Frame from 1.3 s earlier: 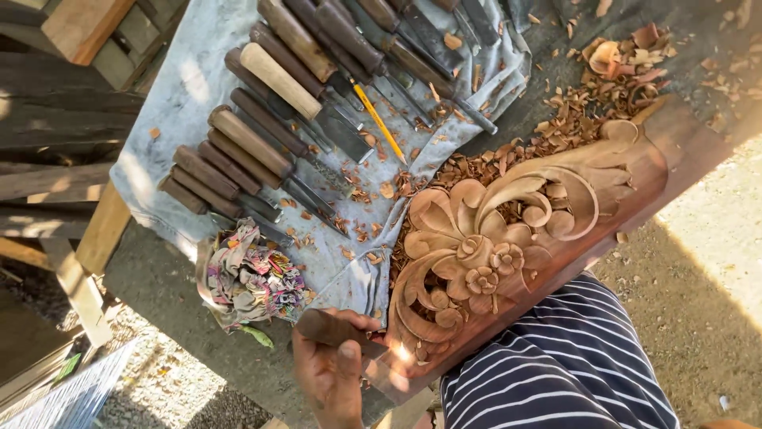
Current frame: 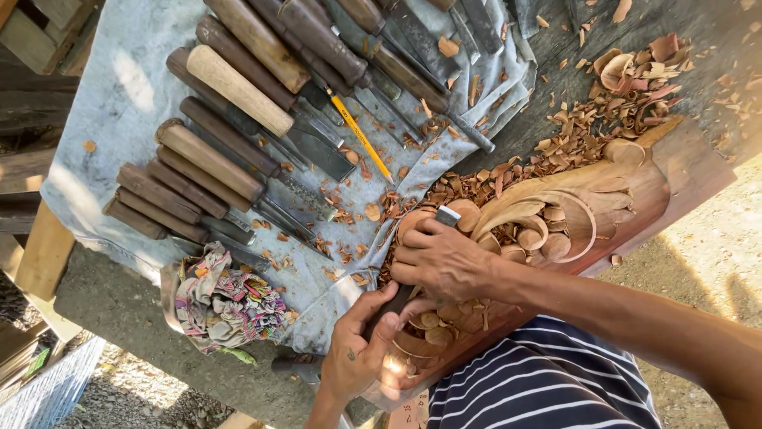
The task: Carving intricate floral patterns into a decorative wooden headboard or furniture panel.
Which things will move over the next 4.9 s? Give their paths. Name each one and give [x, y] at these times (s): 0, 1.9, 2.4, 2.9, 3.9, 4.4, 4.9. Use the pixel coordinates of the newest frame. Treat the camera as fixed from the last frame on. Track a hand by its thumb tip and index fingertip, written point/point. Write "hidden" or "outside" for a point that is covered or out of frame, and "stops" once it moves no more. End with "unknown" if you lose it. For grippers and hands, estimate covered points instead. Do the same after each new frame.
wide flat chisel with dark wooden handle: [407, 284] [407, 34] outside outside stops
narrow gouge with dark round wooden handle: hidden hidden hidden hidden [321, 49] [343, 95] [756, 271]
right hand: [404, 319]/[409, 273] [436, 100]/[441, 81] outside outside [359, 114]/[350, 79] [380, 125]/[353, 116] [688, 305]/[680, 281]

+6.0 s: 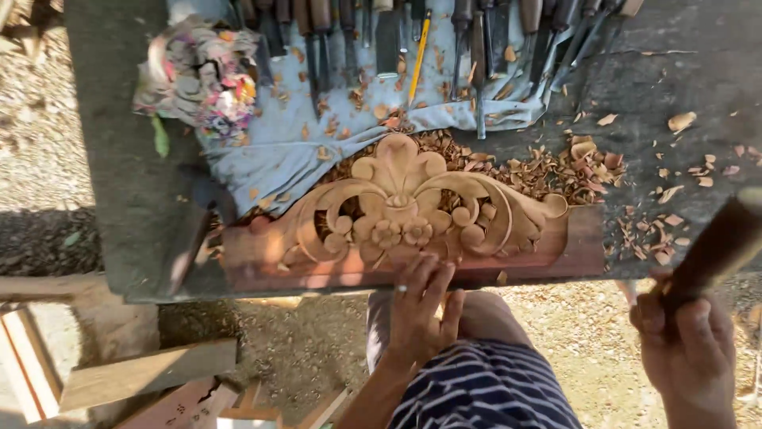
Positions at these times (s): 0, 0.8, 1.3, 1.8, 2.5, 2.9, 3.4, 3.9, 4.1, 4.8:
narrow gouge with dark round wooden handle: [697, 272] [720, 295] [626, 270] [445, 227] [231, 264] [257, 196] [262, 183] [263, 184] [264, 182] [265, 175]
claw hammer with dark handle: [200, 212] [200, 212] [200, 212] [200, 212] [149, 227] [71, 177] [94, 169] [105, 165] [108, 163] [146, 204]
left hand: [465, 294]/[456, 267] [573, 382]/[573, 360] [334, 295]/[334, 280] [200, 242]/[175, 226] [176, 233]/[169, 229] [108, 207]/[92, 203] [140, 206]/[119, 204] [154, 199]/[128, 208] [157, 199]/[130, 208] [191, 211]/[173, 207]
right hand: [707, 309]/[667, 287] [754, 319]/[704, 294] [639, 280]/[616, 255] [447, 251]/[445, 248] [250, 265]/[248, 238] [247, 210]/[268, 197] [247, 197]/[264, 180] [252, 195]/[280, 193] [253, 192]/[281, 191] [251, 186]/[280, 186]

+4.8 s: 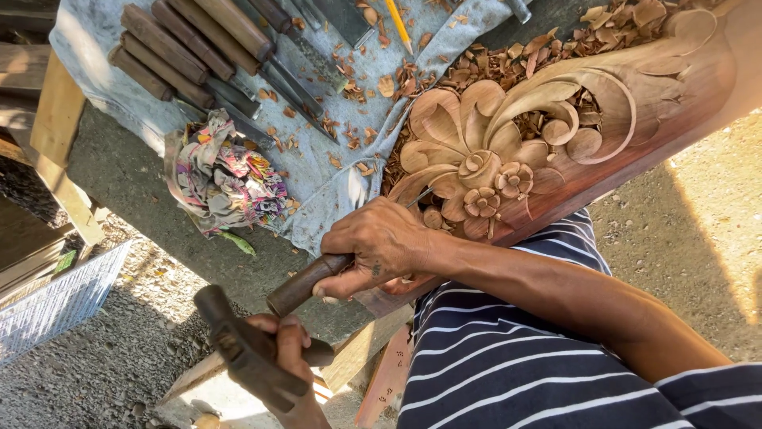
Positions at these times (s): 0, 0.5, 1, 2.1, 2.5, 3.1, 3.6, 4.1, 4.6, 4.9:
narrow gouge with dark round wooden handle: [330, 267] [320, 247] [319, 236] [323, 225] [330, 226] [330, 216] [329, 213] [341, 275] [320, 251] [317, 245]
claw hammer with dark handle: [256, 355] [255, 321] [252, 293] [235, 294] [265, 276] [246, 280] [244, 270] [254, 288] [200, 327] [199, 332]
left hand: [294, 319]/[278, 325] [283, 299]/[268, 298] [277, 287]/[267, 289] [278, 278]/[264, 276] [288, 273]/[277, 275] [288, 270]/[273, 269] [276, 259]/[272, 267] [289, 272]/[273, 271] [250, 302]/[232, 303] [250, 302]/[230, 307]
right hand: [324, 295]/[351, 263] [310, 269]/[344, 243] [306, 257]/[338, 235] [318, 244]/[340, 225] [322, 242]/[343, 225] [325, 235]/[350, 222] [321, 233]/[343, 215] [344, 291]/[361, 263] [316, 278]/[324, 243] [314, 268]/[324, 238]

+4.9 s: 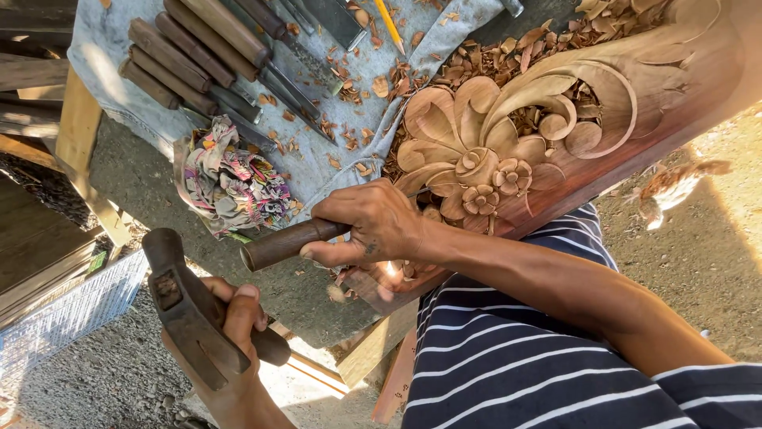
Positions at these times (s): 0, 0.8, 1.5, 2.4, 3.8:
narrow gouge with dark round wooden handle: [316, 232] [314, 215] [314, 211] [323, 207] [332, 244]
claw hammer with dark handle: [199, 316] [246, 272] [224, 279] [247, 268] [273, 270]
left hand: [251, 289]/[231, 293] [263, 271]/[256, 269] [255, 260]/[244, 262] [280, 261]/[266, 258] [297, 270]/[291, 262]
right hand: [313, 255]/[323, 226] [310, 232]/[326, 214] [308, 225]/[328, 211] [320, 221]/[339, 210] [334, 260]/[353, 242]

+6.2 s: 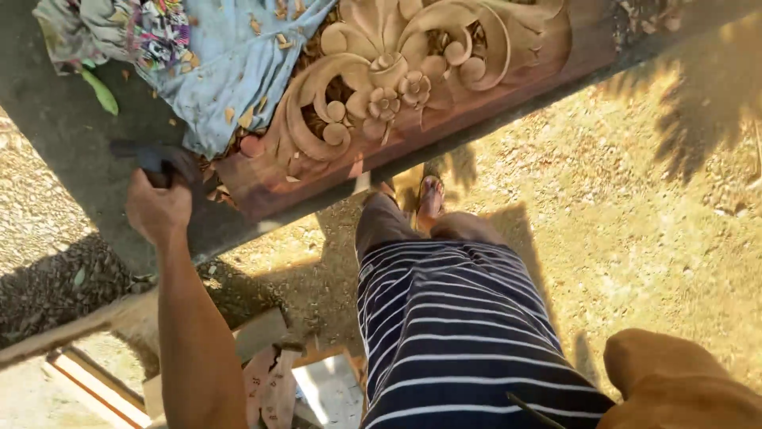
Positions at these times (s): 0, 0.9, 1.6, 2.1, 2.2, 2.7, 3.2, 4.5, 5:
narrow gouge with dark round wooden handle: [542, 415] [283, 184] [314, 171] [307, 174] [305, 171] [302, 169] [306, 165] [276, 140] [265, 125]
claw hammer with dark handle: [158, 167] [182, 219] [196, 191] [193, 202] [201, 212] [198, 213] [197, 204] [204, 219] [203, 193]
left hand: [177, 169]/[164, 174] [195, 201]/[189, 200] [241, 191]/[222, 186] [237, 197]/[221, 196] [241, 203]/[224, 205] [236, 207]/[219, 207] [239, 198]/[221, 197] [209, 228]/[217, 217] [241, 193]/[234, 204]
right hand: outside [305, 200]/[277, 168] [318, 194]/[321, 171] [313, 199]/[320, 166] [311, 197]/[314, 161] [307, 194]/[298, 167] [310, 186]/[309, 163] [266, 149]/[281, 138] [251, 134]/[282, 132]

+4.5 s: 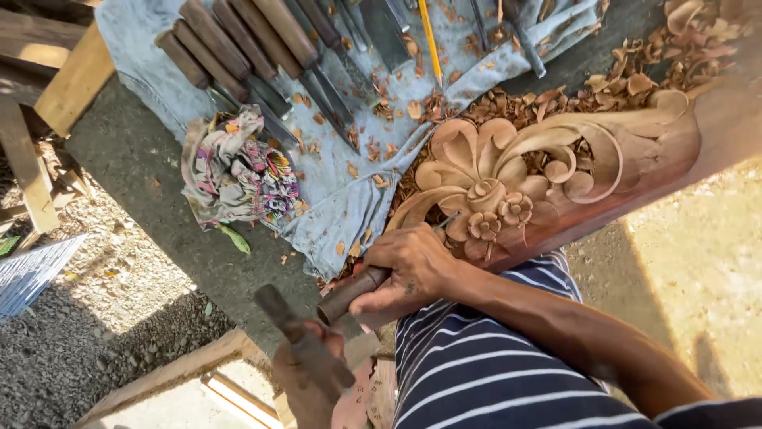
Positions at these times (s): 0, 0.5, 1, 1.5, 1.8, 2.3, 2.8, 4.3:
narrow gouge with dark round wooden handle: [367, 282] [353, 252] [358, 238] [387, 312] [390, 307] [382, 292] [359, 275] [377, 195]
claw hammer with dark handle: [304, 340] [299, 305] [307, 282] [260, 341] [263, 347] [330, 370] [301, 335] [242, 318]
left hand: [310, 352]/[314, 331] [333, 299]/[327, 310] [321, 291]/[327, 288] [308, 326]/[288, 331] [311, 330]/[289, 333] [314, 350]/[325, 349] [326, 331]/[313, 334] [287, 290]/[192, 318]
right hand: [359, 307]/[371, 270] [341, 277]/[370, 250] [343, 266]/[381, 244] [388, 356]/[405, 300] [390, 348]/[407, 293] [383, 334]/[385, 288] [348, 298]/[355, 255] [360, 222]/[379, 184]

